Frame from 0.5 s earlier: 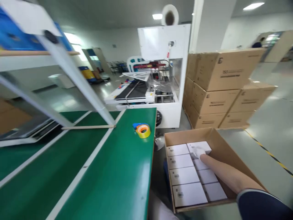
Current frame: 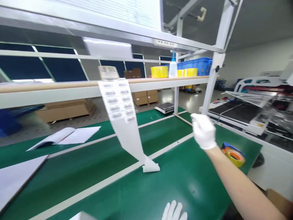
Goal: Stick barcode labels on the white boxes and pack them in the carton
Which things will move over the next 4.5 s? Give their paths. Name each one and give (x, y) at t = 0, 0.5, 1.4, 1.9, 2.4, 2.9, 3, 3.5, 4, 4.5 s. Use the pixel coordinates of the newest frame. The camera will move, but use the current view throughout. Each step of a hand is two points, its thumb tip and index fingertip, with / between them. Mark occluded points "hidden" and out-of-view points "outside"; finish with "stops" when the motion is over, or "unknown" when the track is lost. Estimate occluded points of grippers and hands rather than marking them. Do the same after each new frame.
white product box: (82, 216) (82, 216) (82, 216) (82, 216) outside outside outside (160, 216) stops
barcode label backing strip: (125, 124) (125, 124) (123, 128) (117, 128) stops
barcode label: (130, 120) (130, 120) (131, 118) (168, 175) (179, 186) outside outside outside stops
right hand: (194, 126)/(190, 121) (165, 157)/(166, 149) (138, 116)/(133, 116) (173, 174)/(172, 174) (183, 182)/(187, 188) (176, 219)/outside outside outside stops

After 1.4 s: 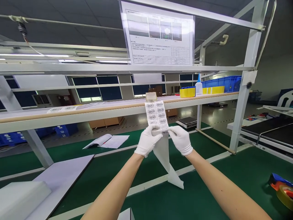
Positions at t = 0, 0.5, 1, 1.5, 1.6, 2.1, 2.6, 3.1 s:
white product box: (125, 215) (125, 215) outside outside outside outside stops
barcode label: (165, 131) (199, 197) (217, 210) outside outside outside stops
left hand: (162, 134)/(160, 129) (98, 205)/(95, 187) outside outside outside outside outside outside
right hand: (171, 130)/(166, 129) (205, 198)/(203, 198) (221, 206)/(227, 215) outside outside outside outside outside

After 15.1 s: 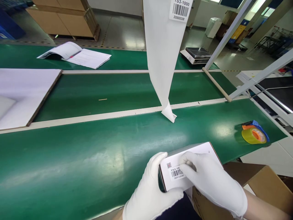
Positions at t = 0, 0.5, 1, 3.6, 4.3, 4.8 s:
barcode label backing strip: (163, 46) (163, 46) (163, 46) (163, 46) (165, 64) (172, 55)
barcode label: (181, 10) (181, 10) (181, 10) (181, 10) (186, 11) (197, 0)
left hand: (173, 191)/(163, 155) (171, 180)/(165, 155) (163, 160)/(167, 159) (146, 47)/(115, 2) (172, 9)/outside (184, 4)/outside
right hand: (187, 167)/(189, 175) (187, 165)/(190, 174) (168, 196)/(168, 162) (231, 137)/(224, 134) outside outside

